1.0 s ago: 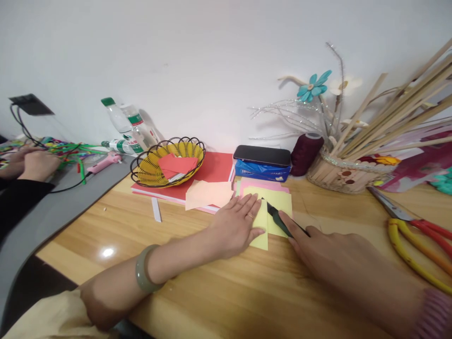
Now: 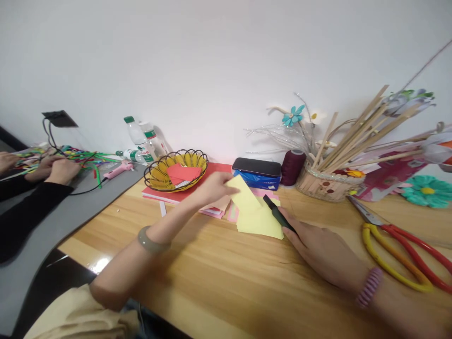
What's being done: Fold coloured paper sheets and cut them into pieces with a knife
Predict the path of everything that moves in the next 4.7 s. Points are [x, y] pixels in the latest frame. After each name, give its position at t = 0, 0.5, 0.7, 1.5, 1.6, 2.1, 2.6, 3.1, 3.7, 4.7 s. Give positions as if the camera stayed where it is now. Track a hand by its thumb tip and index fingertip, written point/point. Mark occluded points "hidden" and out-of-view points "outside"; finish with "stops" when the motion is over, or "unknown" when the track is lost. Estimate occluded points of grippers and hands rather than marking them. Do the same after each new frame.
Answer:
dark green utility knife: [282, 219] [305, 212] [306, 211] [323, 227] stops
yellow paper strips: [244, 195] [209, 184] [209, 184] [220, 194] [219, 193] [225, 203] [225, 208] [252, 207] [270, 208] [269, 201]
peach paper pieces: [218, 203] [218, 203] [218, 203] [218, 203] [218, 203] [218, 215] [200, 211] [249, 211] [270, 214] [269, 197]
left hand: [237, 191]/[235, 191] [238, 208]/[241, 199] [255, 229]/[249, 228] [216, 196]/[232, 187] [207, 190]/[223, 181] [220, 214]/[224, 188] [211, 218]/[219, 192] [237, 216]/[240, 209] [252, 213]/[252, 193] [252, 219]/[258, 186]
right hand: [288, 228]/[279, 207] [308, 219]/[307, 205] [305, 218]/[305, 205] [284, 233]/[278, 240] [284, 233]/[278, 240] [283, 234]/[279, 241] [281, 236]/[279, 242] [276, 238]/[282, 200] [288, 219]/[284, 200] [286, 216]/[282, 192]

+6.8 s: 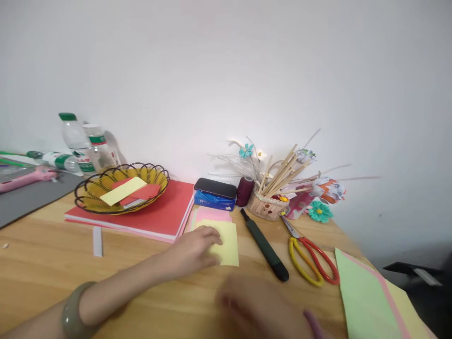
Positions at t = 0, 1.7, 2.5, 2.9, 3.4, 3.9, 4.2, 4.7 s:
yellow paper sheet: [222, 243] [219, 296] [221, 280] [221, 277] [221, 277] [221, 283] [219, 285] [221, 256]
left hand: [214, 261]/[220, 245] [197, 284]/[211, 294] [207, 274]/[207, 265] [195, 274]/[204, 261] [200, 272]/[201, 274] [193, 280]/[204, 271] [197, 287]/[200, 275] [209, 253]/[203, 240]
right hand: [222, 307]/[216, 284] [248, 306]/[236, 315] [238, 280]/[241, 288] [238, 273]/[239, 264] [237, 279]/[240, 287] [237, 280]/[237, 280] [238, 278]/[234, 260] [228, 251]/[226, 254]

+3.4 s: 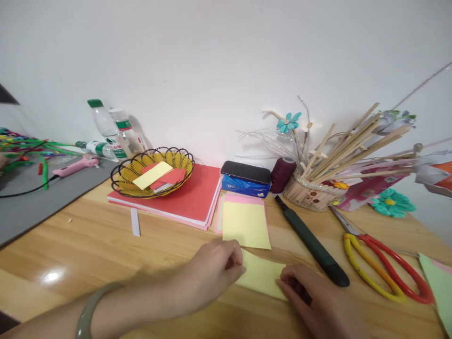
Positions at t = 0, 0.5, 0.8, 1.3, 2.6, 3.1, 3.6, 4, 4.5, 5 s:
yellow paper sheet: [261, 275] [260, 280] [259, 283] [262, 255] [267, 252] [267, 250] [266, 249] [266, 250] [271, 252] [278, 258]
left hand: [237, 267]/[238, 270] [229, 273]/[240, 265] [233, 281]/[236, 269] [248, 250]/[238, 233] [247, 240]/[239, 238] [245, 237]/[239, 239] [245, 238]/[239, 237] [244, 237]/[240, 237] [246, 243]/[241, 243] [249, 254]/[244, 252]
right hand: [280, 280]/[283, 289] [280, 280]/[279, 279] [281, 278]/[275, 257] [273, 251]/[266, 252] unknown

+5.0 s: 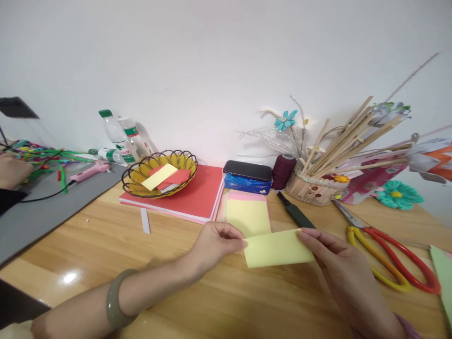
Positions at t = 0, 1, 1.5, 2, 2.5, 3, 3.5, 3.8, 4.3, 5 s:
yellow paper sheet: [279, 249] [269, 275] [265, 276] [263, 276] [266, 267] [266, 268] [264, 277] [271, 277] [263, 277] [265, 287]
left hand: [251, 245]/[246, 244] [234, 275]/[240, 282] [237, 275]/[254, 264] [242, 270]/[260, 268] [248, 267]/[259, 266] [249, 276]/[259, 265] [246, 280]/[255, 269] [268, 287]/[280, 285] [255, 315]/[252, 310] [255, 285]/[275, 288]
right hand: [297, 232]/[293, 233] [279, 248]/[278, 255] [278, 249]/[277, 256] [278, 249]/[278, 256] [259, 303]/[249, 286] outside/[245, 284] outside/[286, 278] [301, 331]/[286, 271] [299, 323]/[290, 271] [298, 318]/[286, 268]

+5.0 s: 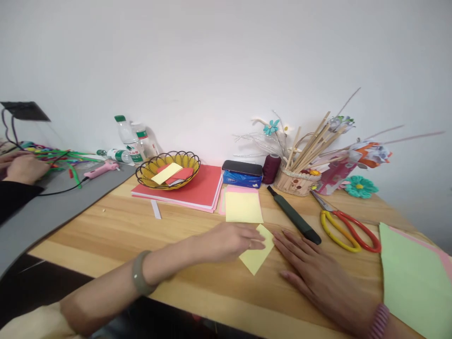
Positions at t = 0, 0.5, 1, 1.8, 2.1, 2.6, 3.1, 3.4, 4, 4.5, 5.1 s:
dark green utility knife: [294, 216] [284, 207] [288, 210] [295, 217] [280, 204] [286, 217] [284, 214] [283, 212] [276, 218] [274, 249] [273, 255]
yellow paper sheet: [256, 251] [253, 274] [247, 262] [250, 268] [254, 263] [257, 260] [242, 214] [244, 210] [245, 215] [240, 214] [241, 216]
left hand: [248, 250]/[264, 253] [262, 327]/[258, 257] [248, 289]/[253, 251] [253, 266]/[253, 236] [256, 264]/[260, 238] [254, 248]/[257, 241] [237, 202]/[246, 191] [235, 203]/[245, 190] [245, 220]/[250, 207] [242, 218]/[245, 205] [241, 218]/[244, 205]
right hand: [281, 273]/[272, 241] [284, 218]/[286, 207] unknown

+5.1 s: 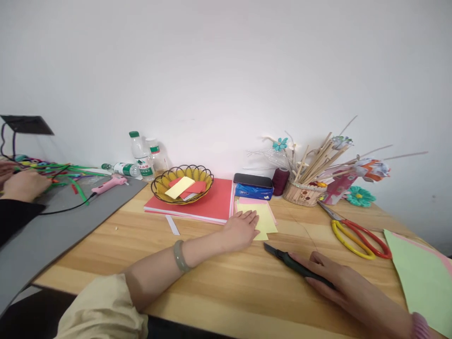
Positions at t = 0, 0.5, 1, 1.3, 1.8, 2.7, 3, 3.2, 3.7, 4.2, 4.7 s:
dark green utility knife: [298, 267] [296, 278] [295, 278] [298, 277] [298, 279] [293, 278] [289, 283] [288, 281] [290, 278] [286, 270] [285, 266]
yellow paper sheet: [257, 229] [255, 240] stops
left hand: [259, 231]/[258, 218] [256, 239]/[257, 225] stops
right hand: [308, 277]/[288, 252] [309, 285]/[287, 261] [307, 287]/[285, 262] [308, 286]/[285, 261] [309, 289]/[286, 263] [306, 288]/[284, 262] [297, 293]/[280, 262] [294, 290]/[279, 262] [297, 291]/[282, 262] [290, 276]/[276, 249] [289, 274]/[275, 247]

